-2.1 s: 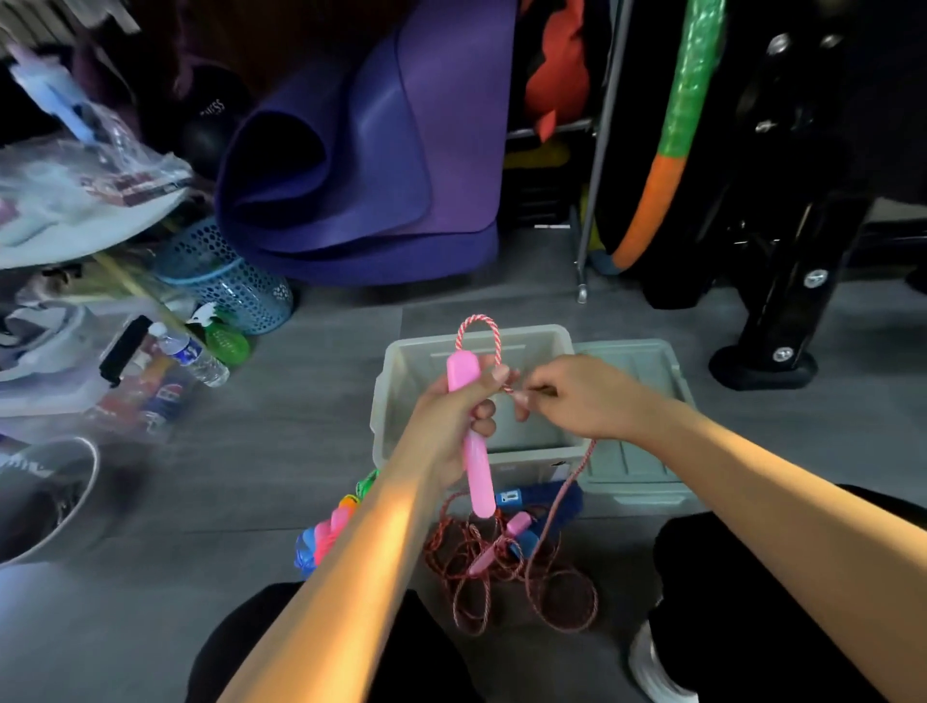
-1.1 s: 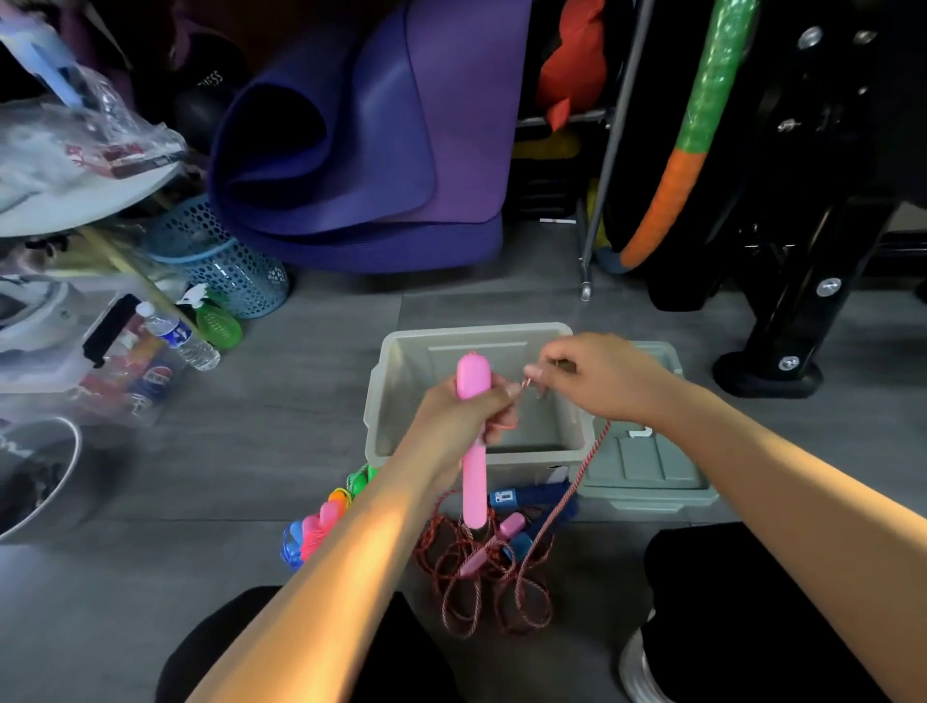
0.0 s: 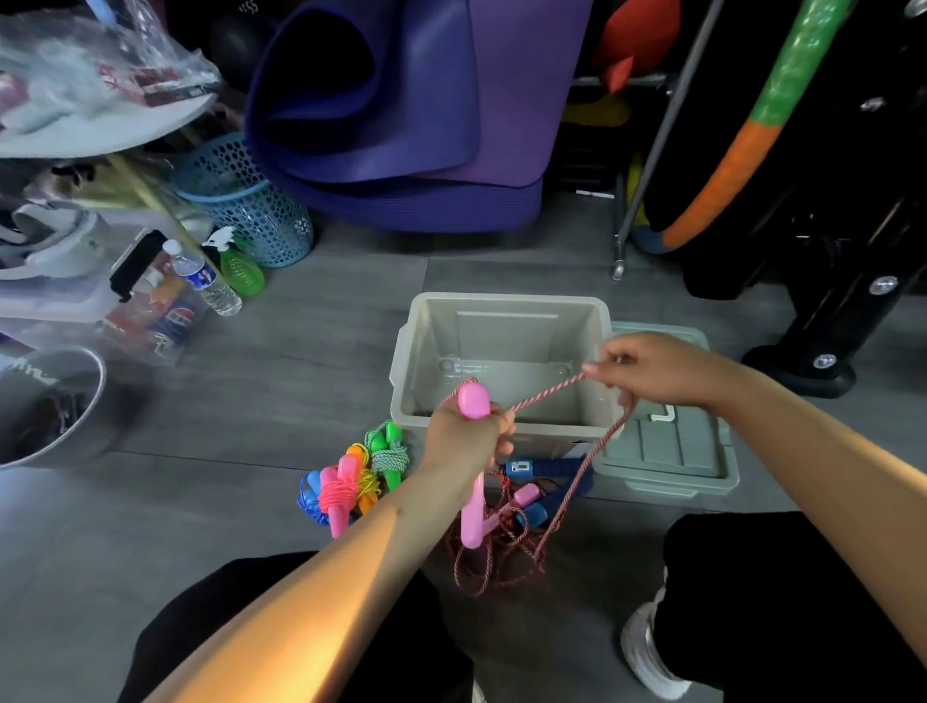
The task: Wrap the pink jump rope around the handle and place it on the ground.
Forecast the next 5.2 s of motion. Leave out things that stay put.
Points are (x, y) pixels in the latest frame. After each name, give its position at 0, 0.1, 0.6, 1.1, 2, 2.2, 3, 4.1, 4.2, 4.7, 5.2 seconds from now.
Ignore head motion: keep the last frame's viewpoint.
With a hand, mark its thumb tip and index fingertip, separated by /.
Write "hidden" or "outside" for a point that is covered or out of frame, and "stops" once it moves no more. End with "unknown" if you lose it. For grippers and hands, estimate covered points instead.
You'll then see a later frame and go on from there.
pink jump rope with striped cord: (475, 478) (481, 473) (511, 447) (461, 430) (477, 428) (491, 430) (491, 449) (493, 442) (484, 447) (479, 418) (496, 457)
left hand: (508, 412)/(504, 412) (517, 403)/(507, 399) (562, 386)/(555, 372) (497, 356)/(485, 349) (509, 362)/(502, 356) (536, 364)/(527, 344) (538, 379)/(527, 360) (531, 379)/(537, 364) (517, 373)/(525, 356) (526, 344)/(523, 325) (543, 395)/(538, 388)
right hand: (577, 364)/(599, 389) (572, 358)/(587, 382) (560, 366)/(574, 393) (614, 308)/(616, 331) (605, 314)/(613, 338) (568, 344)/(584, 369) (560, 350)/(574, 370) (562, 358)/(606, 383) (580, 345)/(630, 372) (575, 316)/(574, 324) (562, 365)/(609, 393)

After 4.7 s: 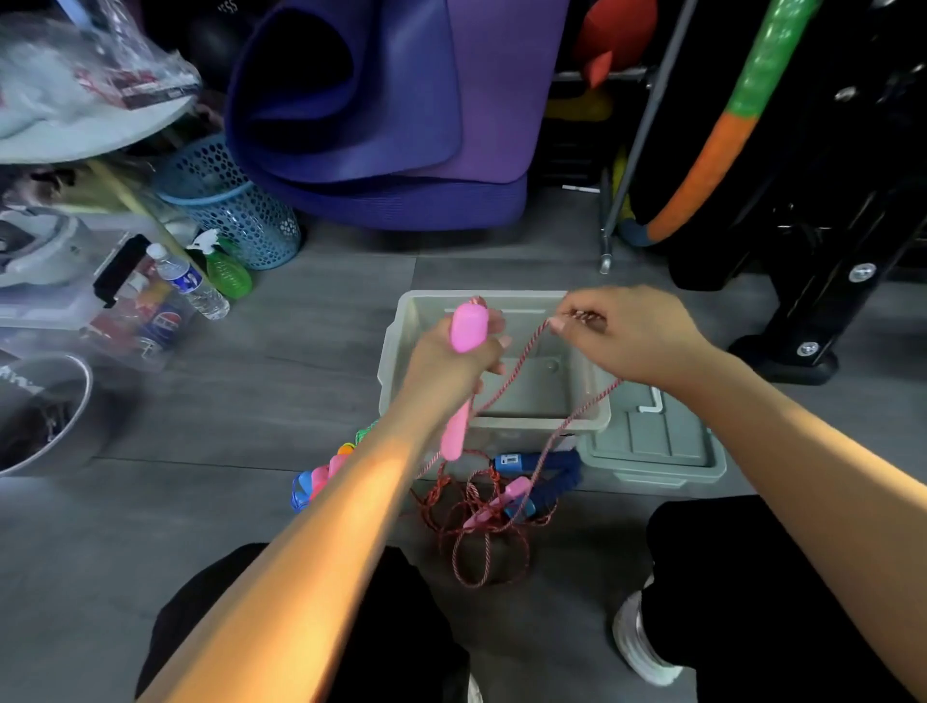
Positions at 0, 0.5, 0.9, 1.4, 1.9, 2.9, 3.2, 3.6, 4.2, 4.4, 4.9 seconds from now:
pink jump rope with striped cord: (461, 413) (479, 451) (465, 430) (454, 409) (482, 410) (440, 386) (490, 390) (448, 387) (497, 392) (505, 400) (478, 387)
left hand: (505, 338)/(502, 319) (524, 389)/(519, 382) (511, 364)/(503, 354) (491, 346)/(480, 339) (536, 356)/(528, 347) (457, 310)/(450, 304) (540, 332)/(537, 311) (463, 306)/(451, 301) (539, 319)/(531, 295) (549, 329)/(544, 319) (516, 313)/(512, 294)
right hand: (553, 310)/(553, 318) (542, 358)/(589, 384) (567, 323)/(576, 343) (592, 310)/(609, 346) (545, 333)/(561, 356) (594, 316)/(600, 344) (563, 299)/(573, 315) (608, 306)/(624, 331) (579, 292)/(591, 320) (560, 311)/(594, 336) (580, 294)/(584, 309)

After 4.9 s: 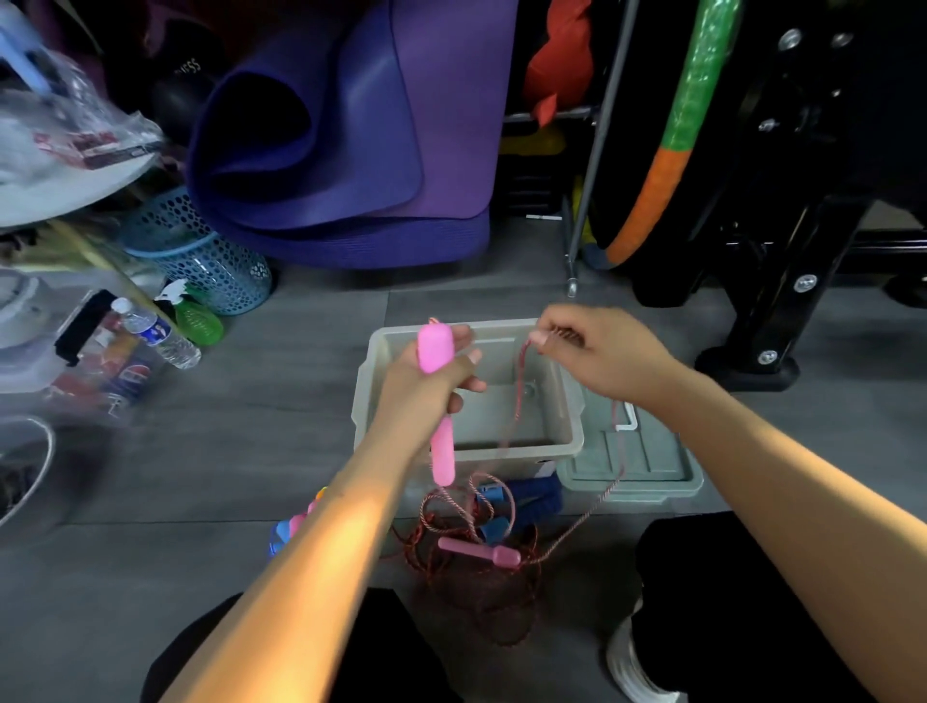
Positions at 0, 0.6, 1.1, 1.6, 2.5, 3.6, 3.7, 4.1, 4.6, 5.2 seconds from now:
pink jump rope with striped cord: (442, 428) (437, 429) (421, 433) (452, 433) (439, 435) (442, 434) (427, 435) (469, 441) (431, 426) (513, 433)
left hand: (474, 351)/(469, 333) (469, 353)/(461, 334) (440, 351)/(433, 339) (480, 358)/(472, 351) (468, 352)/(458, 341) (463, 351)/(452, 349) (443, 344)/(431, 342) (516, 365)/(506, 348) (443, 342)/(432, 336) (544, 407)/(531, 388)
right hand: (532, 330)/(538, 344) (547, 317)/(558, 332) (578, 312)/(592, 328) (513, 355)/(549, 379) (570, 300)/(575, 326) (538, 347)/(555, 366) (560, 332)/(571, 345) (521, 354)/(527, 362) (569, 382)/(563, 374) (516, 335)/(527, 340)

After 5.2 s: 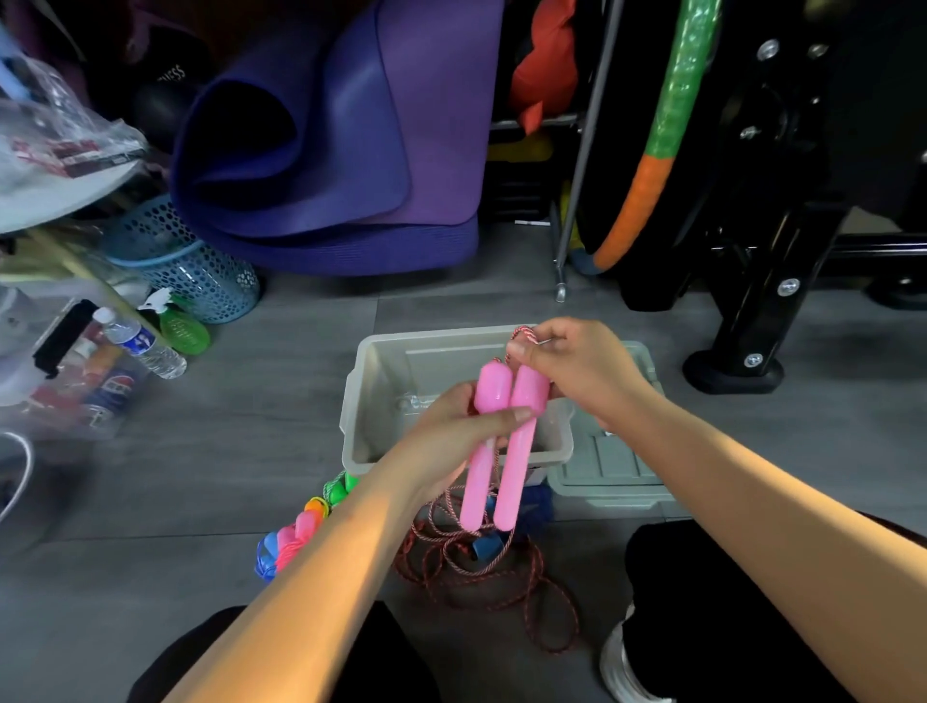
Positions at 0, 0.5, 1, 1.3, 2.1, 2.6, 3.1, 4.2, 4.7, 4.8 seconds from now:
pink jump rope with striped cord: (500, 442) (492, 439) (497, 432) (496, 412) (473, 401) (468, 393) (467, 387) (454, 377) stops
left hand: (531, 416)/(518, 397) (524, 408)/(515, 382) (524, 402)/(501, 370) (522, 411)/(538, 423) (492, 407)/(507, 419) (490, 391)/(506, 399) (490, 390)/(505, 395) (479, 371)/(494, 380) stops
right hand: (502, 344)/(513, 348) (484, 381)/(489, 366) (485, 373)/(487, 366) (495, 351)/(495, 347) (520, 325)/(492, 311) (530, 330)/(533, 326) (526, 344)/(519, 350) (528, 341)/(526, 347) (520, 349)/(506, 360) (523, 339)/(502, 358)

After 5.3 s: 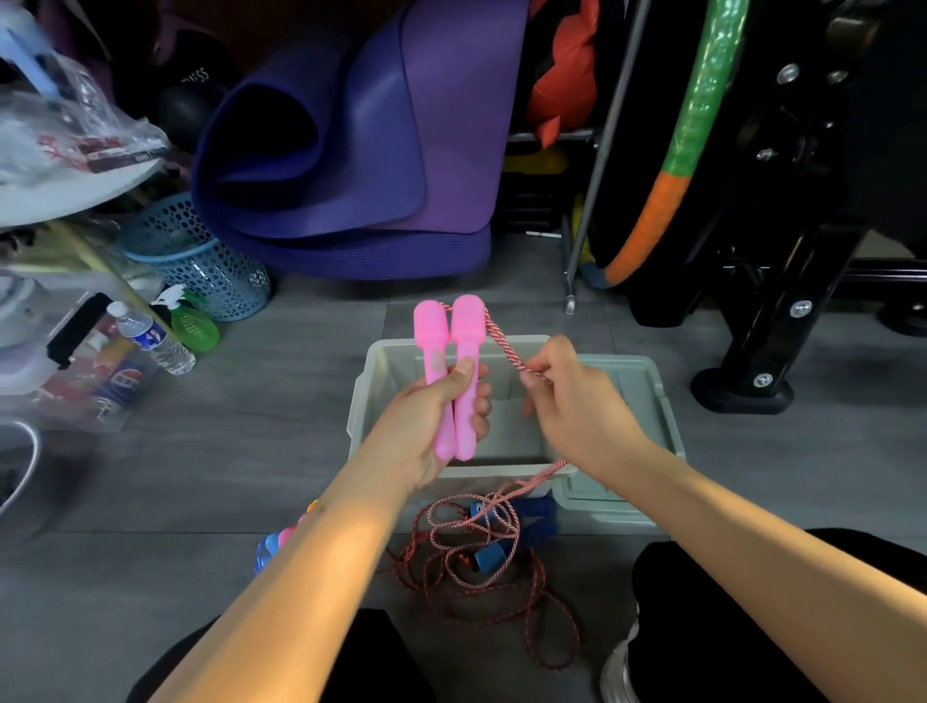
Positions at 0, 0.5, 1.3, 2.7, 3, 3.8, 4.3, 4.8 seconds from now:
pink jump rope with striped cord: (452, 377) (449, 380) (469, 407) (450, 382) (459, 391) (515, 469) (477, 396) (448, 389)
left hand: (477, 364)/(493, 374) (470, 364)/(482, 370) (498, 422)/(497, 398) (467, 385)/(443, 345) (479, 416)/(458, 355) (511, 517)/(529, 453) (488, 420)/(493, 376) (467, 418)/(457, 387)
right hand: (524, 370)/(528, 369) (499, 392)/(490, 394) (511, 368)/(515, 366) (487, 396)/(496, 422) (494, 396)/(488, 399) (499, 425)/(515, 422) (500, 376)/(489, 407) (490, 414)/(504, 414)

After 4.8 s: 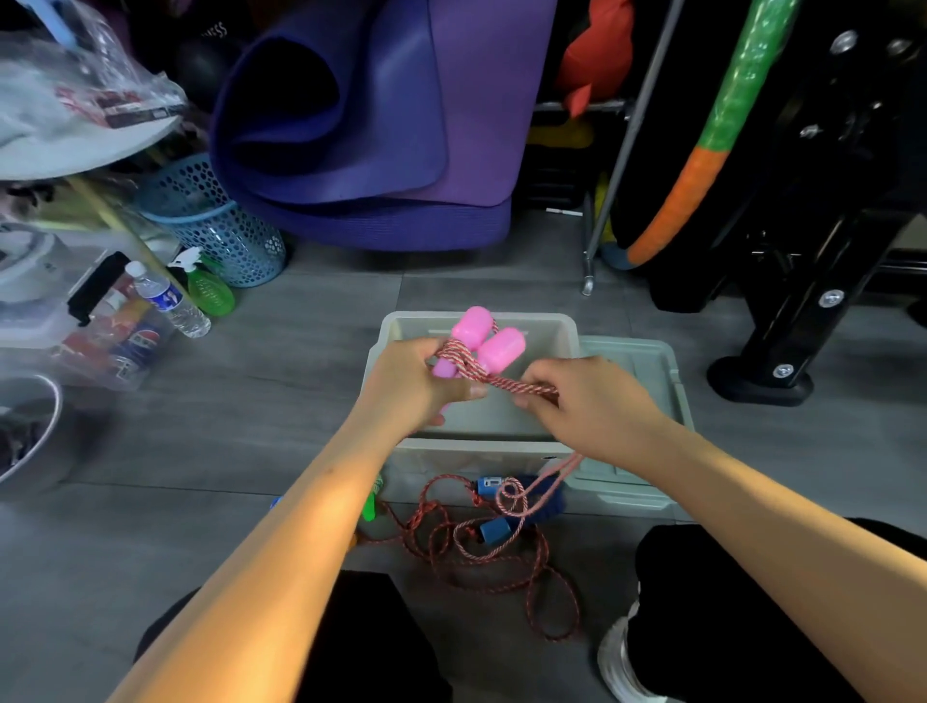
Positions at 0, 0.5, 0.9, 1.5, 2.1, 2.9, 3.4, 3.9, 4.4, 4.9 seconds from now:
pink jump rope with striped cord: (466, 359) (524, 462) (510, 400) (510, 378) (504, 381) (516, 371) (490, 337) (494, 363) (528, 459) (520, 425)
left hand: (484, 390)/(475, 358) (505, 506)/(537, 464) (507, 453)/(520, 358) (518, 409)/(523, 407) (513, 424)/(500, 436) (513, 401)/(518, 425) (494, 360)/(499, 381) (493, 386)/(487, 405) (506, 483)/(496, 498) (503, 463)/(493, 464)
right hand: (509, 386)/(522, 387) (520, 425)/(533, 394) (541, 328)/(512, 377) (524, 337)/(510, 351) (513, 337)/(501, 349) (525, 321)/(520, 351) (521, 349)/(512, 378) (516, 376)/(539, 373) (528, 454)/(541, 395) (526, 374)/(510, 385)

